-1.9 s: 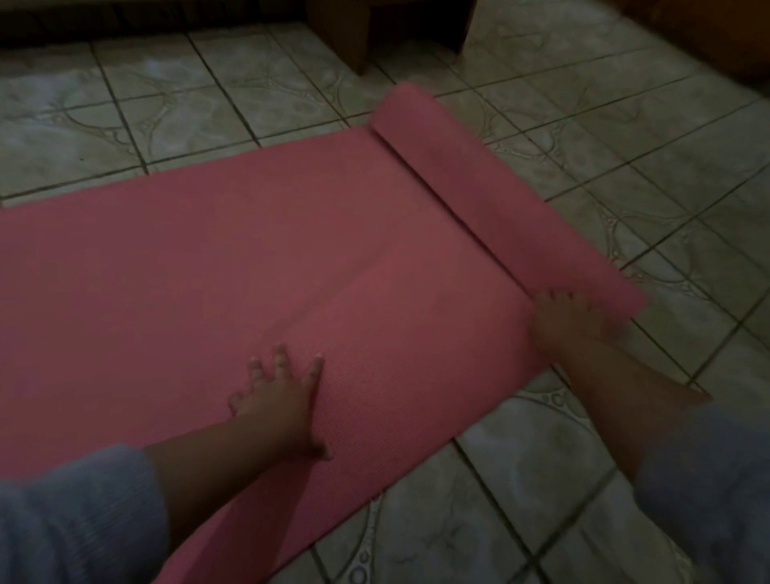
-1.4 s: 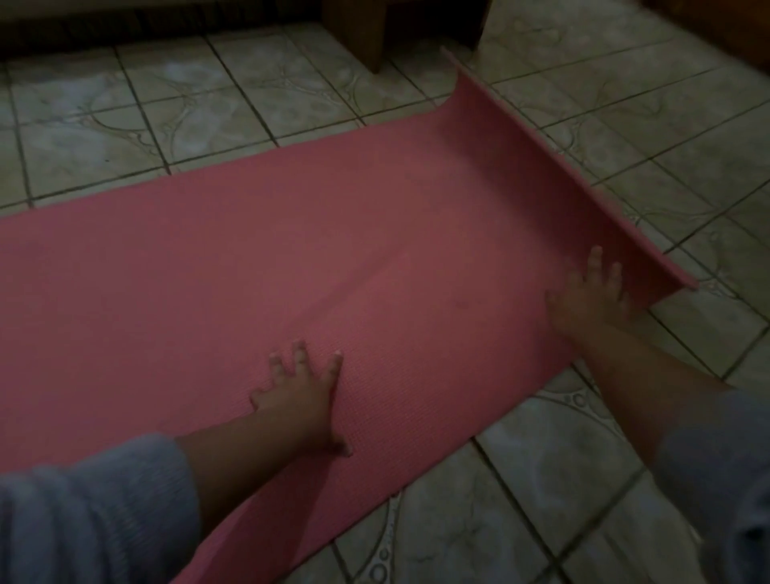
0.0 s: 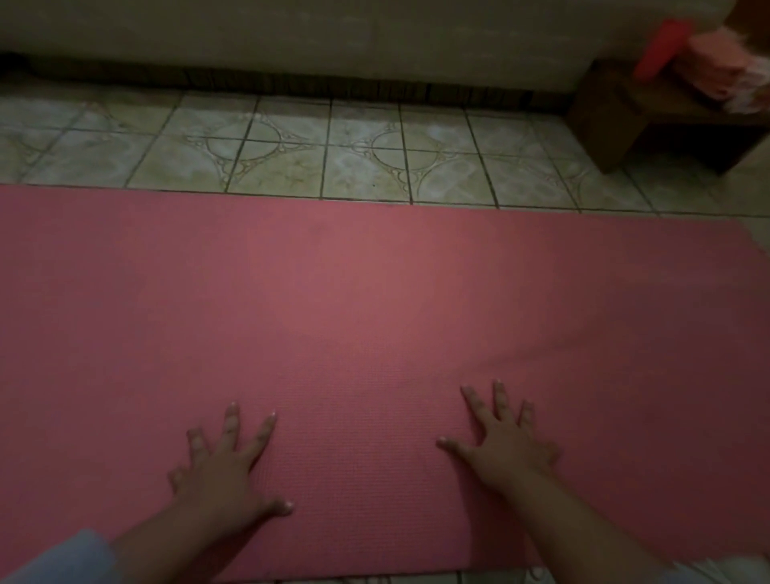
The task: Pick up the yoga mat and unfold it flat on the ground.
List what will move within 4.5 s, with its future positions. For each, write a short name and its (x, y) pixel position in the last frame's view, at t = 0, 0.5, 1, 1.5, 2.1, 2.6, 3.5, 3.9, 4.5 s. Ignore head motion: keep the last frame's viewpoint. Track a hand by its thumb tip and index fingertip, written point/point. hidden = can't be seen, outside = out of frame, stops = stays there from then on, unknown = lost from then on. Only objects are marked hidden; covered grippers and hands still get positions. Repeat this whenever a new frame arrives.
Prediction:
pink yoga mat: (355, 355) (366, 379) (405, 365) (415, 313) (423, 122) (538, 7) (494, 60) (497, 29) (469, 41)
left hand: (300, 506)/(266, 408) (312, 480)/(274, 389) (315, 452)/(286, 374) (349, 407)/(318, 336) (349, 382)/(326, 307) (351, 379)/(320, 307) (358, 354)/(321, 293) (349, 355)/(311, 294) (358, 362)/(317, 300)
right hand: (437, 438)/(467, 382) (447, 425)/(477, 375) (464, 418)/(494, 371) (435, 409)/(455, 349) (433, 383)/(451, 323) (434, 383)/(452, 324) (440, 337)/(466, 291) (463, 344)/(501, 304) (473, 352)/(510, 309)

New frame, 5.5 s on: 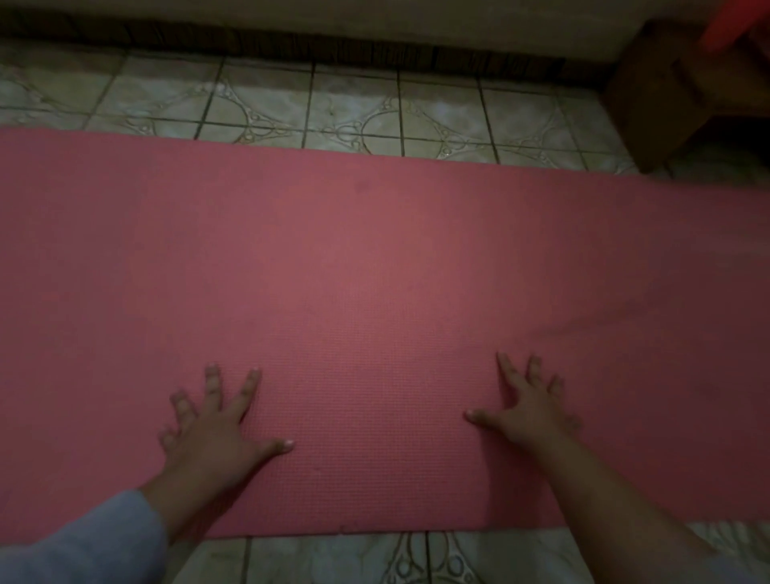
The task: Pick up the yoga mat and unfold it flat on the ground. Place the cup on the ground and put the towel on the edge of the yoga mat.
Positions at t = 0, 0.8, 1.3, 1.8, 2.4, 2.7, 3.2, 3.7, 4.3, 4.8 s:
pink yoga mat: (355, 319) (358, 315) (359, 313) (378, 300) stops
left hand: (296, 438)/(250, 363) (309, 431)/(265, 351) (374, 486)/(333, 374) (362, 471)/(337, 376) unknown
right hand: (463, 415)/(501, 350) (435, 442)/(475, 365) (403, 474)/(434, 377) (404, 471)/(432, 380) unknown

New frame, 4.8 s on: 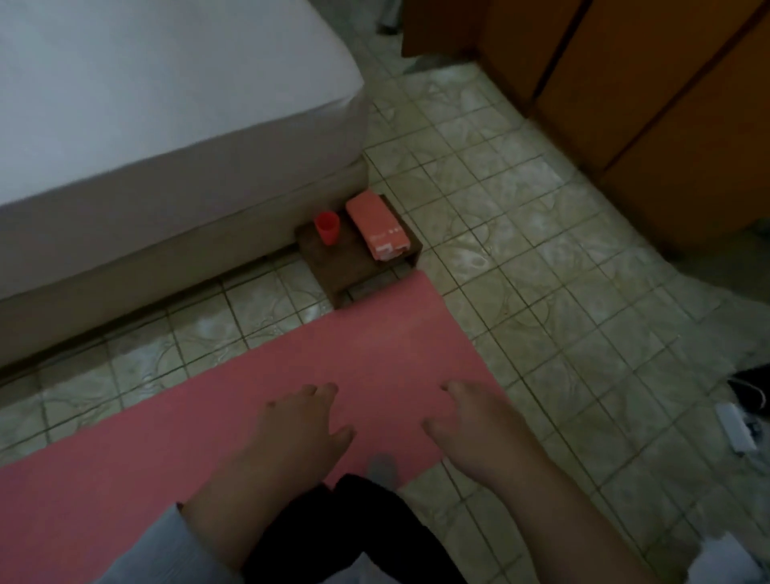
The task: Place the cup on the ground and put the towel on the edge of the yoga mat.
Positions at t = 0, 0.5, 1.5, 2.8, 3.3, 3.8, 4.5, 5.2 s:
red plastic cup: (327, 228) (327, 228) (327, 228) (288, 257) (248, 298) stops
folded orange towel: (378, 225) (378, 225) (378, 225) (331, 251) stops
left hand: (358, 416)/(342, 372) (352, 238)/(335, 231) (346, 240)/(314, 222) (301, 261)/(274, 249) (263, 296)/(232, 295) (255, 284)/(230, 295) (330, 247)/(304, 237) (327, 252)/(304, 243)
right hand: (422, 413)/(439, 382) (397, 219)/(405, 208) (381, 223)/(382, 203) (328, 247)/(329, 218) (324, 249)/(327, 221) (329, 246)/(332, 222) (332, 244)/(331, 227) (326, 246)/(328, 232)

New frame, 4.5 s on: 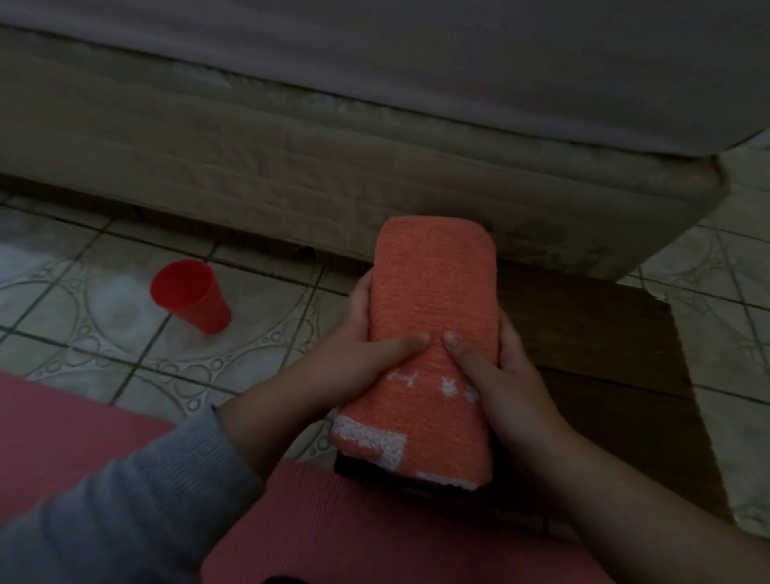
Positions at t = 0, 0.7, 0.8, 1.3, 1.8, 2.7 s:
folded orange towel: (425, 347) (390, 347) (363, 341) (251, 311) (264, 347) (273, 347)
left hand: (434, 334)/(389, 256) (411, 343)/(377, 271) (390, 340)/(362, 267) (265, 317)/(254, 259) (273, 358)/(266, 306) (273, 346)/(267, 320)
right hand: (446, 331)/(482, 281) (424, 325)/(463, 288) (404, 323)/(444, 283) (274, 298)/(341, 272) (268, 340)/(328, 331) (285, 343)/(347, 331)

